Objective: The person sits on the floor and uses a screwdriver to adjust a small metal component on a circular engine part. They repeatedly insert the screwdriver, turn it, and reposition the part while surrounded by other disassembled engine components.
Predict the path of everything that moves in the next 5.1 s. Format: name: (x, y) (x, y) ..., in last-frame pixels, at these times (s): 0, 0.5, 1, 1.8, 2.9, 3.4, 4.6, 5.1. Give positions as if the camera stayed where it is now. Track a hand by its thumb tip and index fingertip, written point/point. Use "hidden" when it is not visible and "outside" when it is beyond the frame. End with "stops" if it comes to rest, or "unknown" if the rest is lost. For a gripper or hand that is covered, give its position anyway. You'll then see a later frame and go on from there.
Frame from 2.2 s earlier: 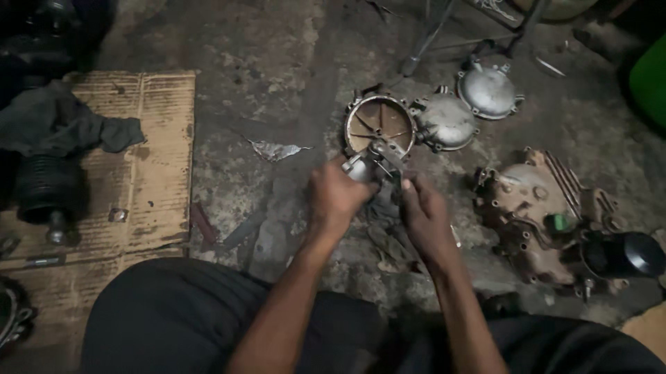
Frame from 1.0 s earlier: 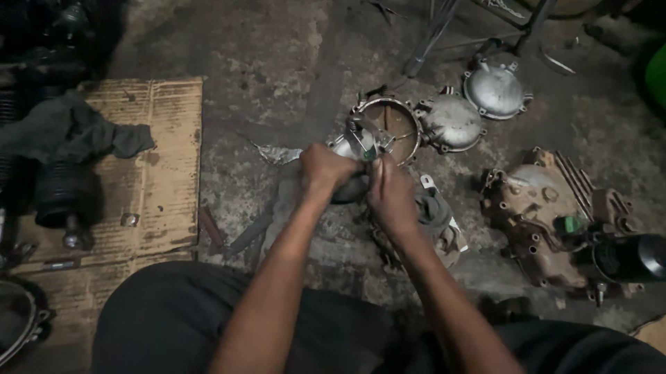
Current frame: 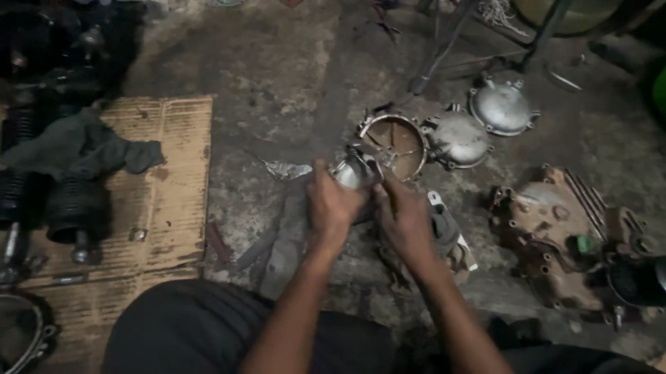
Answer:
silver domed engine cover with lever: (354, 183) (370, 182) (375, 188) (376, 187) (377, 187) (375, 189) (378, 193) (370, 190)
green-handled screwdriver: (379, 182) (403, 185) (407, 170) (415, 145) (413, 161) hidden (380, 206) (381, 186)
left hand: (366, 184)/(332, 166) (378, 191)/(378, 130) (384, 194)/(379, 149) (389, 185)/(377, 140) (386, 185)/(379, 141) (384, 189)/(379, 142) (368, 181)/(379, 141) (371, 181)/(369, 130)
right hand: (379, 186)/(381, 169) (402, 181)/(398, 167) (394, 200)/(399, 171) (411, 151)/(405, 146) (426, 175)/(407, 157) (411, 199)/(400, 173) (376, 208)/(392, 204) (380, 197)/(380, 173)

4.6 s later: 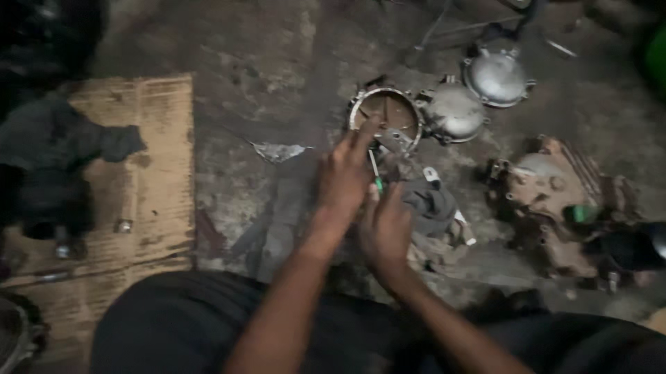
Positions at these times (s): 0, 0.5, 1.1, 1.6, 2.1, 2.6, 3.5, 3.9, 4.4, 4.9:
silver domed engine cover with lever: (377, 170) (368, 168) (357, 172) (356, 170) (356, 174) (366, 174) (369, 178) (376, 180) stops
green-handled screwdriver: (379, 184) (379, 163) (364, 162) (363, 162) (356, 167) (354, 196) (422, 148) (437, 150) (430, 154) (429, 145)
left hand: (365, 158)/(376, 115) (369, 158)/(365, 103) (356, 145)/(371, 106) (353, 116)/(363, 116) (359, 132)/(367, 130) (365, 136)/(374, 133) (368, 150)/(385, 132) (379, 147)/(385, 138) (377, 145)/(381, 137) (392, 168)/(390, 135)
right hand: (375, 186)/(391, 181) (378, 174)/(378, 149) (361, 176)/(366, 155) (362, 180)/(367, 161) (353, 170)/(350, 181) (351, 197)/(350, 203) (394, 145)/(397, 139) (413, 148)/(406, 147) (405, 154)/(399, 151) (416, 145)/(406, 155)

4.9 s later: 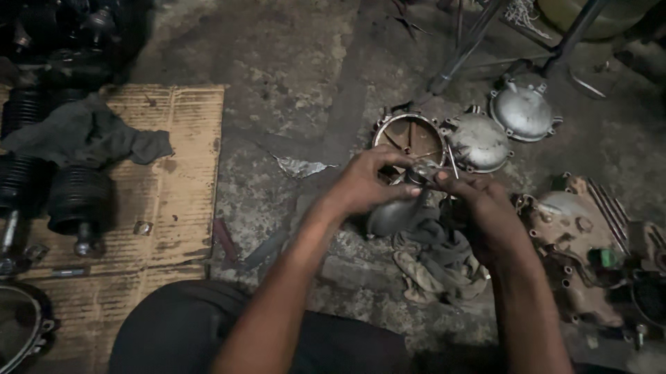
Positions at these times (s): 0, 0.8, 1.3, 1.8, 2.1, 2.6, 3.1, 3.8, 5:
green-handled screwdriver: (457, 177) (448, 191) (446, 193) (438, 182) (438, 180) (440, 176) (438, 177) (442, 186) (444, 178)
left hand: (417, 196)/(416, 163) (407, 178)/(410, 162) (401, 173)/(402, 158) (408, 176)/(412, 160) (410, 175)/(400, 155) (411, 176)/(400, 156) (408, 174)/(399, 152) (400, 164)/(403, 153) (413, 193)/(419, 160)
right hand: (444, 175)/(432, 184) (444, 165)/(428, 185) (442, 165)/(426, 180) (436, 171)/(426, 181) (435, 169)/(428, 184) (431, 170)/(424, 189) (431, 173)/(422, 180) (442, 173)/(429, 180) (448, 194)/(440, 177)

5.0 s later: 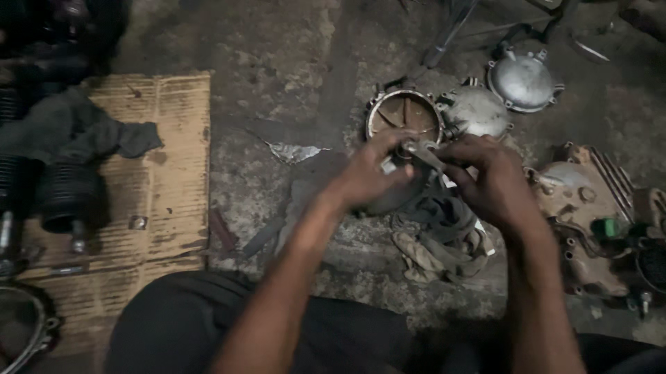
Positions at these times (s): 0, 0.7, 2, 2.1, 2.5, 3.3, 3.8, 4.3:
silver domed engine cover with lever: (391, 182) (411, 183) (403, 181) (403, 180) (406, 177) (392, 170) (405, 174) (398, 171)
green-handled screwdriver: (442, 154) hidden (436, 178) (432, 176) (430, 172) (414, 160) (434, 177) (419, 173)
left hand: (411, 172)/(416, 136) (421, 194)/(416, 143) (403, 179)/(391, 164) (408, 178)/(391, 167) (417, 176)/(396, 166) (396, 170)/(386, 151) (413, 171)/(396, 153) (404, 163)/(389, 147)
right hand: (447, 171)/(439, 153) (454, 185)/(445, 167) (426, 174)/(450, 172) (430, 172)/(445, 176) (432, 174)/(435, 173) (405, 164)/(427, 167) (427, 180)/(438, 177) (422, 179)/(433, 183)

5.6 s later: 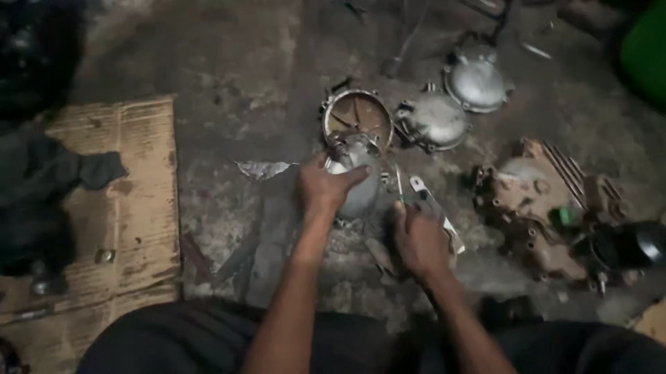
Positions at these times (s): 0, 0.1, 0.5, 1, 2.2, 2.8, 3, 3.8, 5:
green-handled screwdriver: (402, 197) (405, 193) (429, 159) (414, 152) (391, 153) hidden hidden hidden (396, 156)
left hand: (364, 170)/(334, 160) (362, 170)/(338, 160) (369, 169)/(348, 154) (370, 164)/(351, 132) (361, 165)/(343, 139) (361, 166)/(346, 135) (358, 163)/(350, 143) (348, 143)/(350, 139) (364, 162)/(350, 128)
right hand: (396, 206)/(403, 217) (404, 197)/(407, 207) (416, 167)/(412, 167) (393, 146)/(392, 161) (389, 152)/(389, 173) (388, 151)/(385, 171) (388, 152)/(387, 172) (388, 149)/(386, 175) (402, 142)/(392, 162)

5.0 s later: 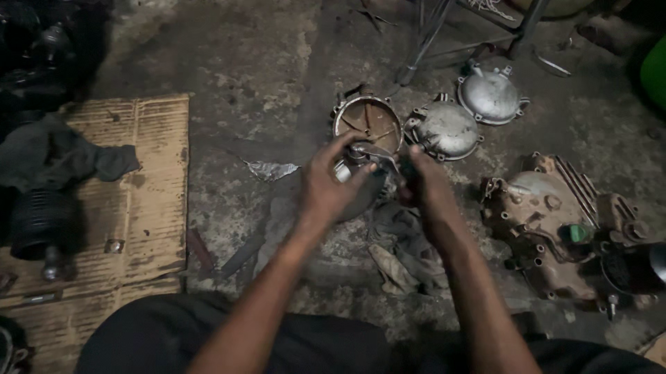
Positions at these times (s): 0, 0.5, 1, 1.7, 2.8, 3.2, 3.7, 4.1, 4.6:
green-handled screwdriver: (405, 164) (418, 151) (416, 149) (402, 140) (398, 160) (388, 173) (401, 190) (401, 189) (384, 191)
left hand: (373, 169)/(361, 134) (372, 178)/(367, 136) (374, 179)/(370, 136) (376, 180)/(370, 129) (364, 171)/(352, 125) (356, 175)/(339, 136) (358, 200)/(346, 171) (364, 200)/(346, 172) (367, 189)/(353, 172)
right hand: (412, 150)/(400, 170) (427, 152)/(432, 144) (420, 145)/(428, 131) (403, 131)/(406, 116) (404, 148)/(406, 142) (384, 171)/(386, 169) (385, 197)/(389, 196) (389, 191)/(389, 177) (376, 203)/(376, 194)

